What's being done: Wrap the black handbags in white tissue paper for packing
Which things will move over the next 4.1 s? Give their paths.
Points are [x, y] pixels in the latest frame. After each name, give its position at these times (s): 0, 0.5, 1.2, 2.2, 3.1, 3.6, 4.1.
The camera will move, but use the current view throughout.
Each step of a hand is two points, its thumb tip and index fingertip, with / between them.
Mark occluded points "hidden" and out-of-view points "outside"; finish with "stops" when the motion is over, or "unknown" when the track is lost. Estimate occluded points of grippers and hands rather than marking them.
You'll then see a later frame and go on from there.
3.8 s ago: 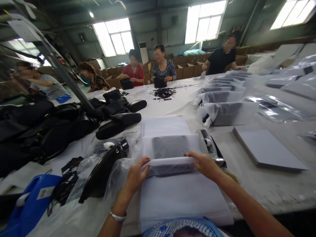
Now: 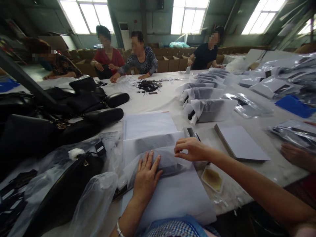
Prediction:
black handbag: [159, 153] [157, 155] [158, 156] [156, 156] [154, 158] [156, 158] [161, 152]
white tissue paper sheet: [158, 155] [157, 156] [158, 158] [156, 158] [155, 158] [157, 159] [163, 151]
piece of clear tape: [175, 151] [167, 140] hidden hidden hidden hidden hidden
piece of clear tape: hidden hidden hidden [208, 161] [140, 152] [149, 150] hidden
left hand: [160, 170]/[160, 156] [158, 170]/[160, 156] [159, 170]/[159, 157] [153, 167]/[154, 153] [139, 161]/[138, 146] [141, 158]/[143, 147] [149, 151]/[147, 139]
right hand: [176, 155]/[176, 155] [169, 143]/[168, 135] [207, 154]/[205, 155] [218, 163]/[208, 161] [145, 157]/[144, 150] [161, 145]/[161, 141] [168, 163]/[158, 150]

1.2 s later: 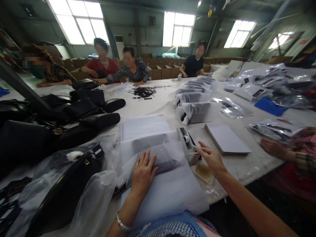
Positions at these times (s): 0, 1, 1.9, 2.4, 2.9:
white tissue paper sheet: [154, 155] [152, 155] [151, 156] [153, 156] [158, 148]
piece of clear tape: hidden [198, 153] [137, 150] [145, 148] hidden
left hand: [155, 166]/[155, 154] [150, 163]/[151, 151] [137, 159]/[135, 145] [138, 156]/[140, 145] [145, 148]/[144, 138]
right hand: [196, 148]/[195, 149] [206, 154]/[198, 154] [142, 155]/[141, 149] [157, 143]/[156, 140] [164, 159]/[154, 148]

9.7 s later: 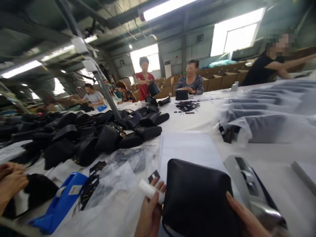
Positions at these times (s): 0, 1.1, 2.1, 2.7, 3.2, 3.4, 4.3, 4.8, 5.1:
black handbag: [197, 199] [193, 190] [190, 182] [191, 178] [190, 177] [191, 180] [194, 192] [190, 188] [191, 188]
white tissue paper sheet: [190, 150] [190, 150] [190, 150] [190, 150] [184, 151] [186, 151] [192, 169] [193, 186] [194, 189]
left hand: [156, 190]/[156, 179] [164, 193]/[164, 199] [189, 202]/[193, 179] [187, 190]/[192, 180] [185, 186]/[193, 180] [185, 188]/[193, 180] [181, 169]/[185, 171] [182, 204]/[184, 204] [190, 210]/[193, 196]
right hand: [228, 196]/[215, 193] [211, 177]/[212, 173] outside [205, 149]/[204, 150] [193, 141]/[194, 140] [194, 140]/[193, 141] [209, 184]/[202, 169] [204, 205]/[192, 196] [208, 217]/[197, 210]

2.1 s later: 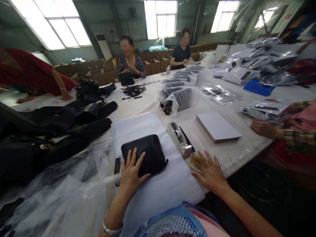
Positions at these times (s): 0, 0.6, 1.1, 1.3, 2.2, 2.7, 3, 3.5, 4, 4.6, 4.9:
black handbag: [144, 156] [146, 152] [144, 152] [145, 154] [145, 162] [143, 161] [144, 160] [145, 161] [144, 165] [143, 160] [143, 160]
white tissue paper sheet: [156, 181] [156, 181] [139, 133] [140, 133] [142, 145] [146, 154] [146, 154] [150, 166] [149, 168] [148, 162] [148, 160]
left hand: [146, 171]/[145, 153] [145, 163]/[146, 153] [142, 162]/[146, 153] [143, 163]/[146, 153] [132, 150]/[136, 150] [139, 176]/[141, 175] [146, 177]/[146, 165] [146, 181]/[149, 169] [148, 184]/[147, 171] [144, 179]/[144, 180] [146, 182]/[143, 182]
right hand: [194, 172]/[195, 162] [151, 125]/[151, 126] [144, 121]/[144, 120] [144, 120]/[144, 121] [154, 149]/[146, 141] [155, 166]/[146, 166] [159, 172]/[151, 173] [170, 202]/[167, 196] [165, 187]/[165, 187] [159, 172]/[157, 172] [160, 171]/[159, 171]

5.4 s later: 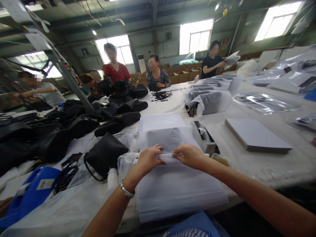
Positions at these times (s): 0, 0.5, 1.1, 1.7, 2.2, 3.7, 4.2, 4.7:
left hand: [166, 164]/[161, 161] [161, 164]/[163, 163] [164, 165]/[163, 157] [156, 163]/[161, 163] [153, 156]/[154, 156] [167, 154]/[167, 145] stops
right hand: [174, 155]/[173, 156] [178, 167]/[177, 169] [183, 155]/[179, 155] [182, 158]/[177, 156] [183, 155]/[178, 153] [210, 139]/[209, 142] unknown

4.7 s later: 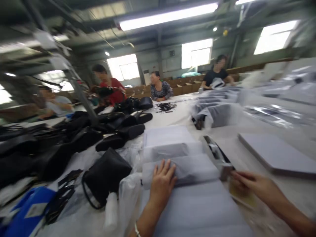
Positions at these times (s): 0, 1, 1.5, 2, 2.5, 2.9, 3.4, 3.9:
piece of clear tape: [231, 174] [182, 153] [185, 151] hidden hidden hidden hidden hidden
piece of clear tape: hidden hidden hidden hidden [231, 177] [237, 169] [172, 162] [160, 159]
left hand: [175, 178]/[176, 166] [174, 176]/[176, 165] [174, 176]/[176, 165] [175, 177]/[175, 165] [174, 177]/[175, 165] [175, 177]/[175, 163] [158, 166]/[159, 153] [158, 167]/[156, 153]
right hand: [232, 170]/[232, 172] [183, 160]/[187, 158] [199, 143]/[200, 140] [222, 158]/[222, 159] [230, 175]/[230, 179] [249, 172]/[239, 169] [175, 167]/[181, 167] [162, 165]/[165, 158]

